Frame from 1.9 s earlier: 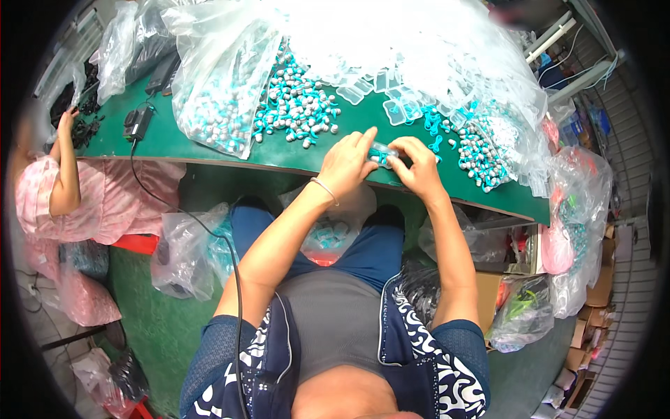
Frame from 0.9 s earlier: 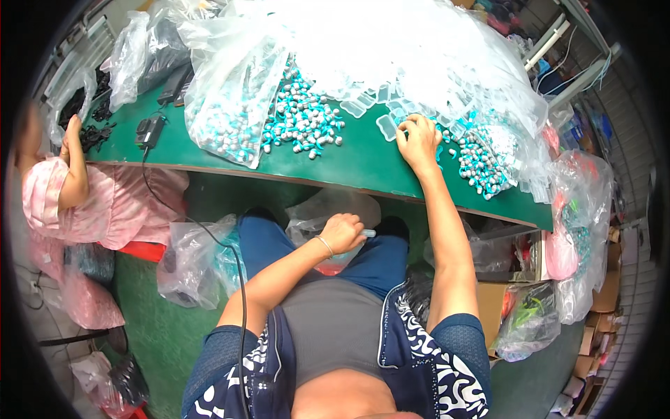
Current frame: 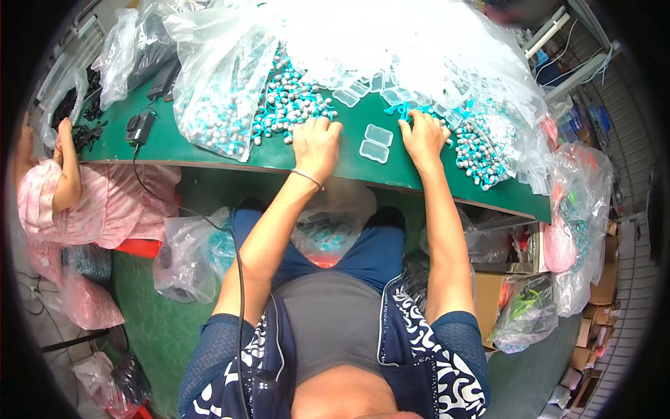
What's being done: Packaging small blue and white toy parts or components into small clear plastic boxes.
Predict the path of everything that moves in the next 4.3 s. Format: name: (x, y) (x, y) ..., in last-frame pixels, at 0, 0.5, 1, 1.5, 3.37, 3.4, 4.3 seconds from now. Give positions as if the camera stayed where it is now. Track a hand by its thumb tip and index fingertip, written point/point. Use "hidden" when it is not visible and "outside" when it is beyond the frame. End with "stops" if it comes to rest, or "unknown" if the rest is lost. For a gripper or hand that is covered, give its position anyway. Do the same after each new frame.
turquoise plastic clip: (406, 113) (391, 140) (376, 154) (371, 147) (379, 150) (379, 150) hidden
left hand: (337, 138)/(338, 130) (362, 154)/(361, 144) (366, 159)/(362, 143) (366, 160)/(364, 144) (369, 155)/(370, 142) (370, 156)/(371, 141) (374, 160)/(376, 137)
right hand: (404, 123)/(410, 117) (400, 146)/(402, 141) (385, 154)/(384, 143) (377, 152)/(379, 146) (392, 150)/(390, 143) (394, 148)/(392, 140) (397, 163)/(397, 150)

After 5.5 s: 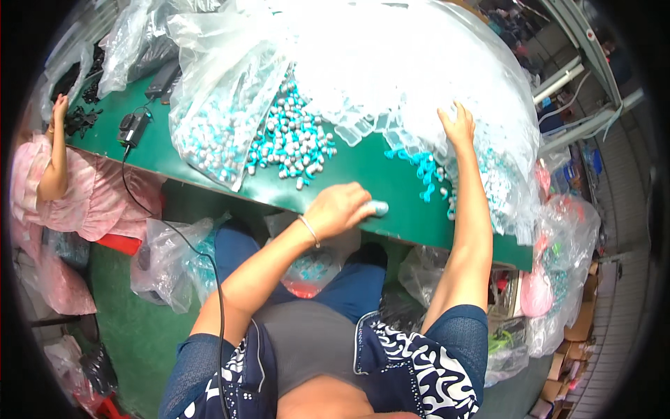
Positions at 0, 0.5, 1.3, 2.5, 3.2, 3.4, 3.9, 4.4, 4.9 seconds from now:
small clear plastic box: (377, 208) (377, 208) (347, 262) hidden hidden hidden hidden hidden hidden
small clear plastic box: hidden hidden (406, 208) (372, 206) stops
turquoise plastic clip: hidden hidden hidden (399, 190) (367, 207) (367, 207) (373, 211) stops
left hand: (370, 211)/(365, 202) (370, 211)/(365, 202) (342, 266)/(338, 256) (301, 181)/(303, 173) (354, 204)/(364, 195) (353, 203)/(362, 195) (352, 202)/(357, 195) (349, 201)/(350, 192) (347, 210)/(352, 206)
right hand: (437, 112)/(456, 100) (395, 115)/(406, 104) (403, 220)/(410, 197) (404, 193)/(408, 190) (378, 208)/(379, 204) (376, 207)/(378, 200) (445, 185)/(447, 182) (414, 211)/(410, 204) (403, 214)/(405, 208)

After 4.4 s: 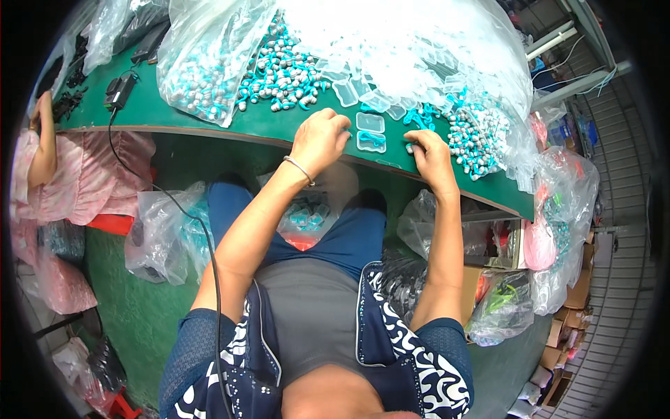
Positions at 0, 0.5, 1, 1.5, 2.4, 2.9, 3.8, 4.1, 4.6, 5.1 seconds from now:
blue and white earplug: (410, 148) (400, 145) (397, 146) (388, 139) (377, 142) (377, 143) hidden hidden hidden hidden
blue and white earplug: hidden hidden (352, 136) (365, 138) hidden hidden hidden hidden hidden hidden
left hand: (345, 135)/(346, 126) (343, 143)/(349, 137) (347, 141)/(346, 137) (360, 140)/(361, 135) (364, 140)/(365, 134) (365, 153)/(365, 141) (363, 153)/(365, 139) (362, 157)/(364, 138) (362, 155)/(366, 131) (364, 150)/(364, 137)
right hand: (413, 145)/(409, 137) (401, 149)/(404, 142) (397, 150)/(402, 146) (388, 147)/(393, 141) (383, 148)/(384, 141) (385, 151)/(386, 144) (385, 131)/(388, 119) (384, 146)/(382, 134) (381, 154)/(381, 137) (371, 149)/(373, 135)

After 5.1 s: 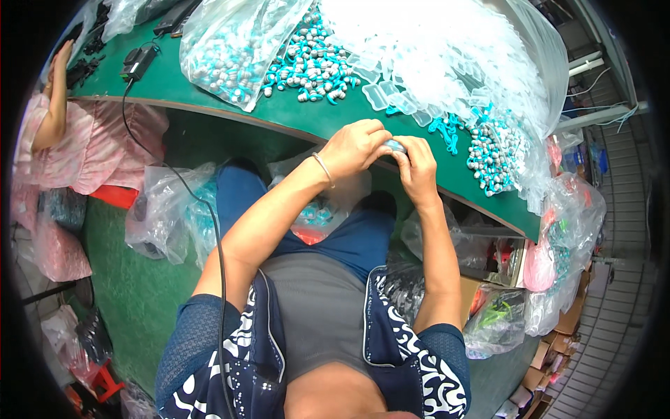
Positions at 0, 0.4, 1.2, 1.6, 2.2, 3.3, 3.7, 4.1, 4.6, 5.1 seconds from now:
left hand: (386, 153)/(388, 139) (385, 150)/(388, 133) (382, 150)/(390, 124) (369, 143)/(381, 132) (375, 147)/(381, 134) (375, 149)/(379, 135) (371, 152)/(384, 125) (371, 148)/(384, 120) (373, 157)/(383, 129) (374, 158)/(380, 137)
right hand: (392, 153)/(396, 139) (388, 152)/(395, 135) (392, 149)/(400, 125) (398, 151)/(401, 146) (392, 150)/(395, 139) (394, 152)/(398, 136) (398, 145)/(413, 118) (386, 158)/(397, 129) (383, 162)/(394, 133) (386, 159)/(393, 141)

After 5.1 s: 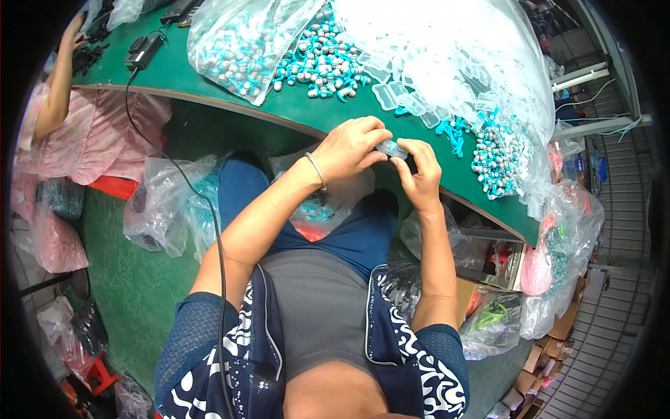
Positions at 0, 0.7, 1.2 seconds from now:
left hand: (381, 158)/(389, 136) (382, 150)/(387, 132) (326, 205)/(330, 197)
right hand: (393, 159)/(401, 142) (391, 152)/(395, 135) (421, 114)/(423, 101)

